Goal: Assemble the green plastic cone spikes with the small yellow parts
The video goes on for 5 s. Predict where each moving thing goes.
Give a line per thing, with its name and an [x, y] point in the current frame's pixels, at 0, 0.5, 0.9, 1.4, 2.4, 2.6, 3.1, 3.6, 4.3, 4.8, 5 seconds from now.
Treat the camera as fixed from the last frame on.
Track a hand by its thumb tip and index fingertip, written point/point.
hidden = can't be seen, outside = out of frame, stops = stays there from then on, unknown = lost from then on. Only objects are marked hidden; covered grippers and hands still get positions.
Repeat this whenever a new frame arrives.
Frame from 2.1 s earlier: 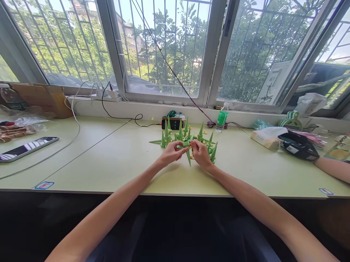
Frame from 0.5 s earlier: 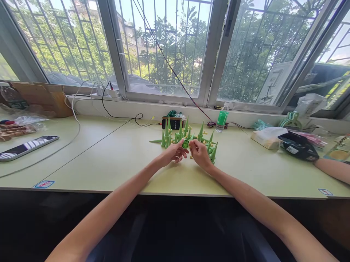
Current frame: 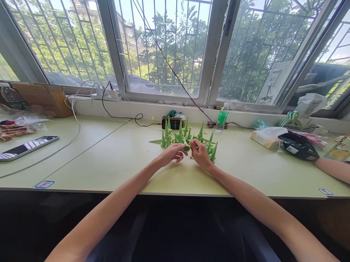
left hand: [187, 144]/[188, 150] [190, 151]/[186, 153] [190, 152]/[188, 150] [189, 152]/[189, 149] [188, 143]/[186, 155] [189, 145]/[185, 155] [190, 148]/[184, 151] [190, 150]/[187, 144] [184, 139]/[187, 157] [187, 143]/[188, 152] [189, 146]/[186, 152]

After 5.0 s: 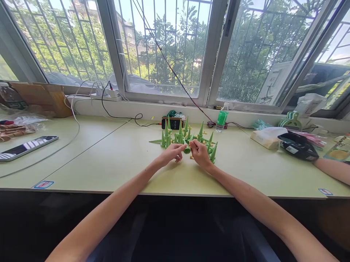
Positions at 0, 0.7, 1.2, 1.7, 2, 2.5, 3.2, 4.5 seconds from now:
left hand: [189, 146]/[185, 152] [190, 151]/[188, 148] [186, 142]/[186, 155] [187, 143]/[184, 155] [190, 148]/[183, 153] [190, 150]/[187, 145] [188, 148]/[185, 145] [190, 152]/[188, 149]

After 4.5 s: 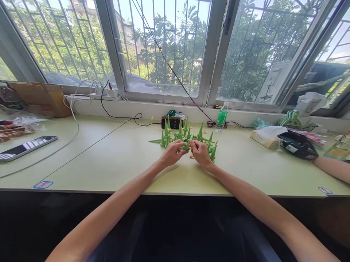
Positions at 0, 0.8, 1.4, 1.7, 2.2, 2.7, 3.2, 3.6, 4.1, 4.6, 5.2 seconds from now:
green plastic cone spike: [186, 146] [188, 149] [187, 151] [186, 146] [187, 144] [186, 149] [187, 145] [189, 144] [187, 146] [189, 153] [187, 147]
left hand: [190, 151]/[188, 149] [188, 145]/[186, 154] [191, 151]/[184, 149] [189, 149]/[188, 145] [187, 146]/[184, 149] [187, 144]/[187, 151] [190, 151]/[187, 148] [189, 145]/[185, 147] [187, 142]/[186, 155] [191, 150]/[184, 151] [189, 150]/[186, 144]

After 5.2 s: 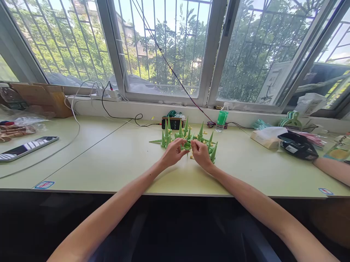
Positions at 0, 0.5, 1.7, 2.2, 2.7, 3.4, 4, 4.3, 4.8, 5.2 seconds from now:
left hand: [190, 150]/[187, 145] [185, 140]/[187, 152] [190, 151]/[189, 147] [187, 142]/[187, 154] [190, 148]/[185, 152] [190, 151]/[185, 149] [187, 142]/[187, 154] [190, 146]/[185, 154] [190, 153]/[186, 153] [190, 148]/[186, 150]

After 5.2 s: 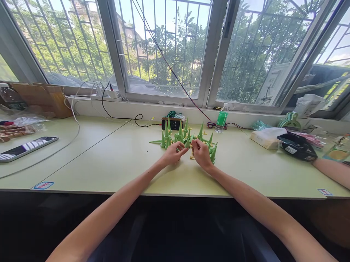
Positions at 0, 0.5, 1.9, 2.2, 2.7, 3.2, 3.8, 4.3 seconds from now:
green plastic cone spike: [188, 144] [186, 148] [188, 146] [187, 145] [187, 152] [187, 148] [187, 145] [188, 152]
left hand: [190, 149]/[186, 150] [187, 144]/[187, 154] [190, 150]/[188, 146] [187, 143]/[188, 155] [190, 151]/[185, 156] [191, 155]/[185, 155] [186, 142]/[185, 155] [189, 147]/[184, 156]

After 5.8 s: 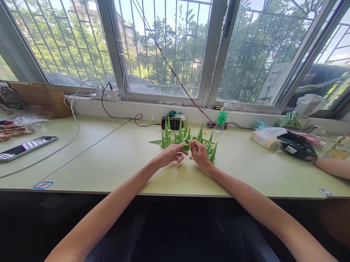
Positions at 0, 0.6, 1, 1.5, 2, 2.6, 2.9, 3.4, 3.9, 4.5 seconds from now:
left hand: [186, 143]/[188, 150] [190, 150]/[189, 147] [189, 150]/[189, 144] [186, 142]/[185, 158] [187, 144]/[187, 156] [191, 152]/[185, 146] [191, 150]/[186, 144] [184, 141]/[189, 157] [187, 146]/[187, 153] [190, 153]/[189, 150]

